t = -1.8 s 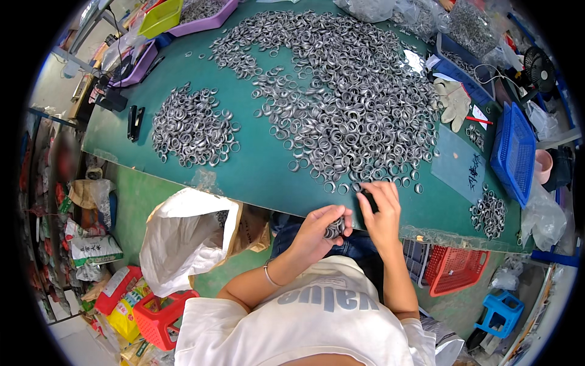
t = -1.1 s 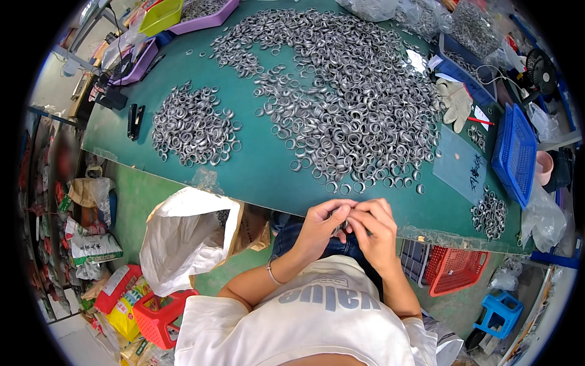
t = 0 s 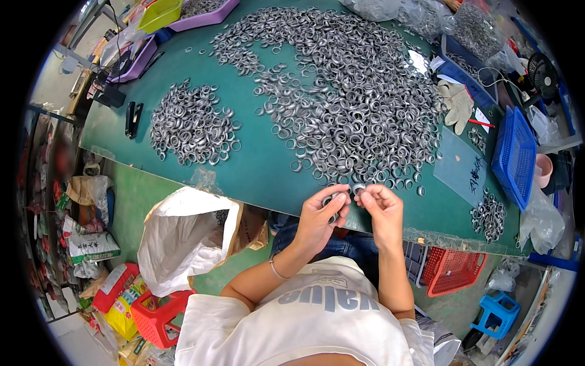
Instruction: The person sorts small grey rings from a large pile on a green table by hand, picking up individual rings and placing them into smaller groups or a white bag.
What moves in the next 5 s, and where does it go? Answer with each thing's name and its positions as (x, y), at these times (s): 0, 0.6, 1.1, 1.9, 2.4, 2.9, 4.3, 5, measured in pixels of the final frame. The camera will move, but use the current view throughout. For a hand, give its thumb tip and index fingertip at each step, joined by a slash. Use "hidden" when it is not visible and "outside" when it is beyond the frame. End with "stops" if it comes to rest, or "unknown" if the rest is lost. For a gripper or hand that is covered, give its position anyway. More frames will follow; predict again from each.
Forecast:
handful of grey rings: (332, 210) (321, 205) (326, 210) (337, 221) (318, 211) (310, 206) (362, 239) (357, 254)
small grey ring: hidden hidden (350, 211) (362, 213) hidden hidden hidden hidden
left hand: (342, 197)/(347, 187) (318, 188)/(335, 184) (319, 189)/(344, 187) (337, 202)/(358, 202) (319, 193)/(332, 186) (300, 181)/(324, 179) (379, 244)/(386, 228) (382, 267)/(381, 258)
right hand: (360, 195)/(361, 193) (347, 219)/(355, 209) (350, 213)/(356, 207) (362, 213)/(366, 207) (354, 205)/(351, 200) (348, 209)/(345, 205) (392, 236)/(400, 227) (388, 252)/(396, 237)

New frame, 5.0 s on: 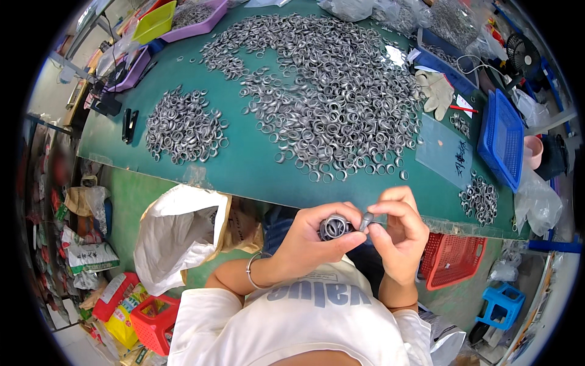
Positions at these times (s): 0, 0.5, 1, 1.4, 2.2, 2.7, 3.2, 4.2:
handful of grey rings: (335, 228) (341, 230) (344, 229) (344, 228) (346, 233) (346, 234) (344, 237) (336, 225)
small grey ring: (367, 221) (375, 232) (378, 234) (376, 237) (378, 234) (377, 233) (374, 236) hidden
left hand: (360, 240)/(359, 231) (363, 241)/(369, 235) (367, 240)/(370, 235) (365, 238)/(370, 235) (368, 242)/(371, 240) (365, 247)/(369, 244) (367, 247)/(368, 245) (340, 197)/(356, 216)
right hand: (366, 225)/(371, 208) (372, 239)/(377, 223) (372, 242)/(380, 225) (368, 243)/(380, 228) (373, 238)/(380, 224) (374, 235)/(377, 220) (371, 235)/(373, 222) (353, 207)/(353, 197)

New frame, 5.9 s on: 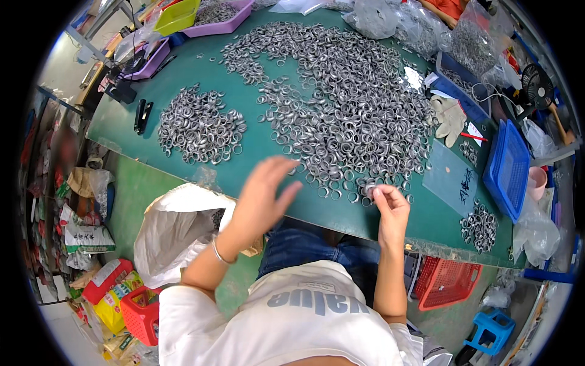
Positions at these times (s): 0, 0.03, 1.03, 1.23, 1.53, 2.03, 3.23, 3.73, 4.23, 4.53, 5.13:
handful of grey rings: hidden hidden (330, 223) (330, 222) (329, 216) (328, 227) (332, 229) (328, 236) (329, 233) stops
left hand: (295, 184)/(295, 159) (304, 194)/(306, 168) (328, 204)/(343, 210) (328, 206)/(336, 217) (328, 197)/(327, 214) (334, 206)/(346, 206) (336, 208)/(349, 213) (339, 218)/(351, 214) (334, 210)/(348, 208) (333, 213)/(344, 208) (335, 210)/(345, 213)
right hand: (374, 191)/(371, 191) (371, 196)/(369, 196) (340, 216)/(343, 213) (340, 214)/(344, 208) (355, 177)/(359, 178) (344, 222)/(341, 214) (359, 203)/(362, 200) (367, 190)/(369, 185) (346, 224)/(343, 211) (355, 206)/(356, 199) (351, 210)/(355, 206)

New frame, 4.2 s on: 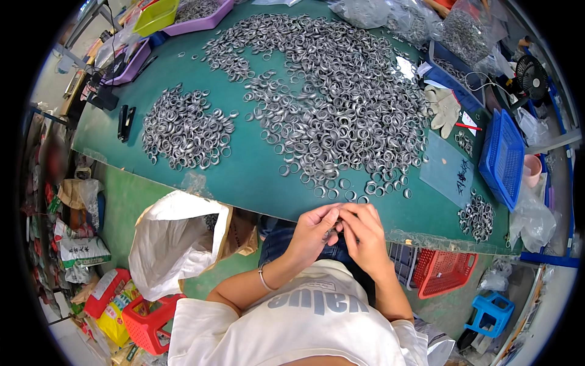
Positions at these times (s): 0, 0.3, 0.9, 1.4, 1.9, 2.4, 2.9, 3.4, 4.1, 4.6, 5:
handful of grey rings: (329, 233) (329, 229) (328, 229) (327, 226) (337, 231) (343, 209) (341, 214) (339, 220) (325, 229) (245, 175) hidden
small grey ring: hidden hidden (353, 207) (332, 213) hidden hidden hidden hidden hidden hidden hidden
small grey ring: hidden hidden hidden hidden hidden (370, 189) (345, 208) (353, 197) (345, 214) hidden hidden
left hand: (334, 210)/(347, 207) (333, 212)/(343, 207) (334, 210)/(345, 212) (336, 219)/(346, 210) (340, 214)/(349, 215) (345, 185)/(355, 186) (344, 196)/(354, 198) (343, 194)/(351, 199) (334, 208)/(349, 207) (259, 174)/(266, 166) (207, 152)/(208, 142)
right hand: (346, 224)/(344, 211) (355, 204)/(356, 198) (351, 209)/(355, 204) (372, 210)/(375, 202) (364, 206)/(370, 200) (369, 189)/(371, 184) (348, 206)/(351, 198) (357, 198)/(356, 187) (351, 214)/(345, 199) (343, 196)/(341, 178) (340, 200)/(339, 186)

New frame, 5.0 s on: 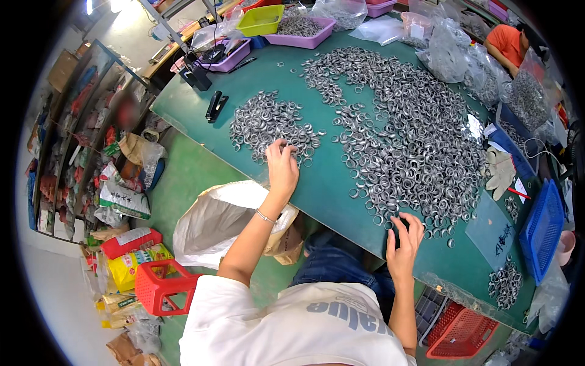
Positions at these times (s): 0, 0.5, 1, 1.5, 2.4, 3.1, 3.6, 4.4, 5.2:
left hand: (289, 157)/(292, 149) (303, 148)/(304, 142) (318, 134)/(310, 129) (359, 184)/(357, 160) (408, 182)/(401, 154) (366, 240)/(372, 224) (261, 279)/(261, 278) (275, 253)/(270, 236) (379, 235)/(392, 230)
right hand: (392, 233)/(395, 220) (393, 232)/(397, 220) (393, 230)/(396, 221) (367, 216)/(371, 198) (411, 194)/(409, 177) (416, 192)/(415, 181) (419, 195)/(416, 180) (409, 195)/(411, 190) (418, 196)/(422, 193)

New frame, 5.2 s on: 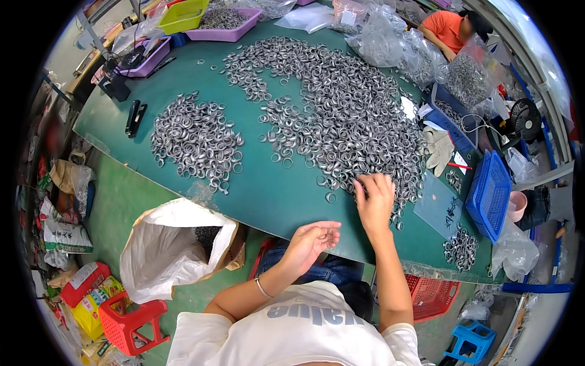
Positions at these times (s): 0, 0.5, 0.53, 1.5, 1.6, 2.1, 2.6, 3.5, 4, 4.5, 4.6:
small grey ring: hidden hidden hidden hidden hidden (346, 223) (333, 224) hidden hidden hidden hidden
small grey ring: hidden hidden hidden hidden hidden hidden hidden hidden (346, 221) (342, 220) (333, 220)
left hand: (324, 232)/(337, 224) (336, 224)/(349, 227) (336, 225)/(349, 227) (337, 226)/(346, 223) (334, 233)/(344, 226) (341, 222)/(348, 227) (335, 225)/(341, 225) (333, 229)/(340, 222) (343, 223)/(348, 222) (339, 224)/(342, 227) (332, 223)/(335, 223)
right hand: (358, 186)/(361, 182) (348, 229)/(349, 224) (354, 223)/(355, 219) (364, 209)/(363, 204) (370, 188)/(372, 183) (349, 229)/(350, 224) (371, 200)/(373, 194) (366, 200)/(367, 196) (349, 227)/(351, 224) (357, 204)/(361, 199) (361, 205)/(364, 202)

